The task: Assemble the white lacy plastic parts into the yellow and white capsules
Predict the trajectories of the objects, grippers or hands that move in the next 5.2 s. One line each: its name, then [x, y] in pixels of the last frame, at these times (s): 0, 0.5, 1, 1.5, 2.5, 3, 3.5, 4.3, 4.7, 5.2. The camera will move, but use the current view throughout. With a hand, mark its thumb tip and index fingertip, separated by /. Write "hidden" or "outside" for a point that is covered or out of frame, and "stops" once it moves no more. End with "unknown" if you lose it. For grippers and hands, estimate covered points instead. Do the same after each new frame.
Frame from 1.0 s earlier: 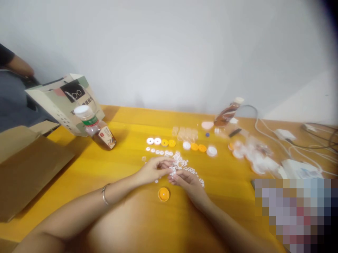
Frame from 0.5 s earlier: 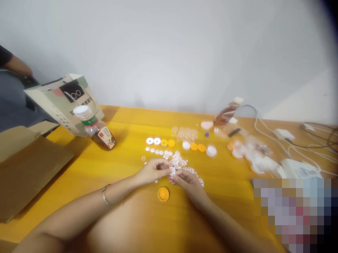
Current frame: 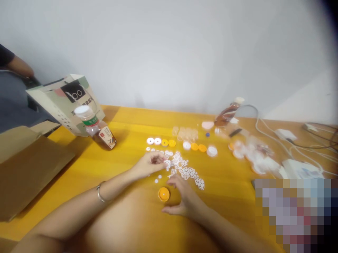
orange and white capsule base: [164, 194] [168, 184] [169, 185] [169, 186] [175, 177] [175, 175] [176, 177] [177, 179] [177, 179] [175, 184]
white lacy plastic part: [167, 164] [168, 177] [168, 181] [167, 184] [175, 174] [175, 171] [176, 172] [176, 173] [174, 174] [175, 177]
clear capsule cover: [176, 132] [176, 132] [176, 132] [176, 132] [179, 133] [175, 158] [176, 169] [175, 170] [174, 173] [176, 174]
left hand: [169, 165]/[167, 163] [169, 180]/[171, 175] [166, 184]/[170, 183] [166, 188]/[167, 188] [177, 132]/[181, 127] [176, 162]/[179, 150] [176, 173]/[178, 167] [176, 177]/[176, 168] [177, 177]/[171, 173] [176, 174]/[175, 168]
right hand: [165, 206]/[168, 186] [168, 187]/[168, 182] [169, 186]/[168, 183] [169, 187]/[168, 183] [173, 181]/[173, 171] [174, 178]/[173, 175] [174, 181]/[172, 176] [173, 182]/[173, 180] [173, 182]/[171, 174] [178, 183]/[173, 184]

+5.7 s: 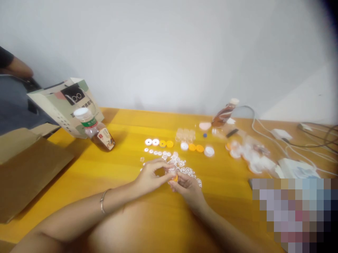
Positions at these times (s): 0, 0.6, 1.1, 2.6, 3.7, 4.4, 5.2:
orange and white capsule base: [174, 179] [171, 183] [170, 186] [172, 185] [177, 180] [176, 181] [177, 178]
white lacy plastic part: [172, 173] [172, 175] [171, 179] [172, 178] [173, 174] [173, 173] [180, 175]
clear capsule cover: [172, 171] [172, 172] [172, 175] [172, 176] [171, 172] [171, 171] [180, 173]
left hand: [174, 175]/[174, 169] [173, 175]/[177, 168] [172, 174]/[178, 171] [174, 178]/[177, 177] [176, 182]/[176, 180] [175, 180]/[177, 178] [179, 199]/[179, 166]
right hand: [170, 181]/[169, 178] [172, 182]/[171, 188] [171, 184]/[169, 190] [171, 186]/[171, 187] [175, 182]/[170, 187] [182, 173]/[171, 183] [174, 177]/[175, 175]

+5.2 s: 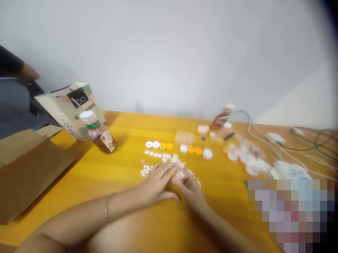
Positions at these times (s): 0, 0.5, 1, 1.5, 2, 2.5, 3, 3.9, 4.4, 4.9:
orange and white capsule base: [178, 179] [226, 160] [242, 163] [237, 161] [238, 164] stops
clear capsule cover: [181, 174] [228, 158] hidden hidden hidden hidden hidden hidden hidden hidden
small white gear: [147, 153] [147, 153] [147, 153] [147, 153] [149, 153] [150, 153] [152, 153] [165, 177] stops
large white disc: [149, 145] [149, 145] [149, 145] [149, 145] [149, 145] [149, 145] [148, 146] [148, 147] [148, 146] [163, 167]
left hand: [180, 199]/[180, 167] [170, 250]/[190, 228] [170, 249]/[189, 229] [170, 246]/[187, 231] [147, 151]/[151, 145] [149, 152]/[151, 152] [148, 155]/[153, 153] [162, 173]/[167, 170] [144, 152]/[148, 150] [156, 168]/[159, 169]
right hand: [175, 178]/[175, 176] [219, 158]/[224, 156] [235, 160]/[246, 154] [233, 154]/[238, 150] [166, 204]/[160, 201] [164, 205]/[157, 205] [166, 198]/[161, 196] [174, 185]/[168, 176] [173, 185]/[168, 177] [175, 184]/[169, 173]

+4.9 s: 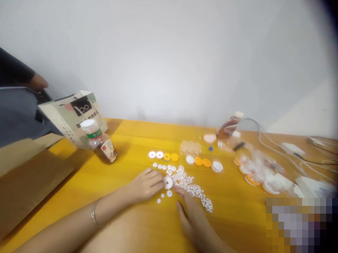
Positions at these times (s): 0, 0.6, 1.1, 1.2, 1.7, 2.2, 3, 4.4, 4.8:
large white disc: [168, 183] [171, 193] [170, 193] [170, 193] [169, 193] [169, 195] [166, 197] [167, 202] [170, 202]
left hand: [160, 184]/[162, 184] [165, 193]/[167, 193] [155, 207]/[163, 201] [154, 206]/[163, 201] [144, 178]/[149, 173] [142, 178]/[147, 176] [142, 176]/[145, 178] [165, 195]/[167, 196] [161, 207]/[173, 201]
right hand: [181, 203]/[175, 190] [181, 204]/[175, 190] [180, 205]/[173, 193] [180, 205]/[173, 193] [179, 205]/[172, 195] [178, 205]/[171, 195] [173, 202]/[170, 190] [170, 203]/[169, 194] [172, 204]/[170, 196]

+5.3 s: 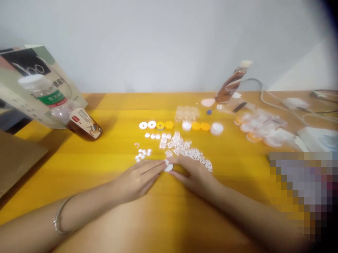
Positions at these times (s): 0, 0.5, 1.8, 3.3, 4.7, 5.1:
left hand: [157, 177]/[169, 165] [156, 178]/[168, 166] [156, 178]/[169, 168] [164, 172]/[165, 176] [163, 184]/[170, 177] [162, 185]/[169, 178]
right hand: [172, 171]/[167, 164] [173, 171]/[167, 167] [172, 171]/[169, 171] [171, 176]/[168, 172] [171, 176]/[165, 173] [170, 177]/[166, 175]

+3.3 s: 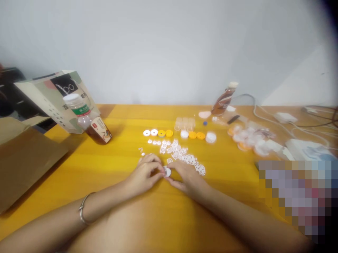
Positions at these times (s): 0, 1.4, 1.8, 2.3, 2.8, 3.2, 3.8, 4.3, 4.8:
large white disc: [167, 172] [166, 172] [165, 173] [166, 173] [164, 177] [163, 183] stops
left hand: [164, 173]/[164, 176] [162, 182]/[168, 177] [161, 183]/[167, 178] [154, 172]/[152, 169] [152, 168]/[153, 167] [158, 180]/[162, 178] [157, 181]/[161, 181] stops
right hand: [169, 176]/[167, 172] [169, 176]/[164, 173] [169, 176]/[165, 174] [169, 177]/[165, 171] [169, 181]/[165, 174] [168, 188]/[164, 180] [167, 188]/[163, 184] [167, 188]/[163, 185] [168, 188]/[162, 182]

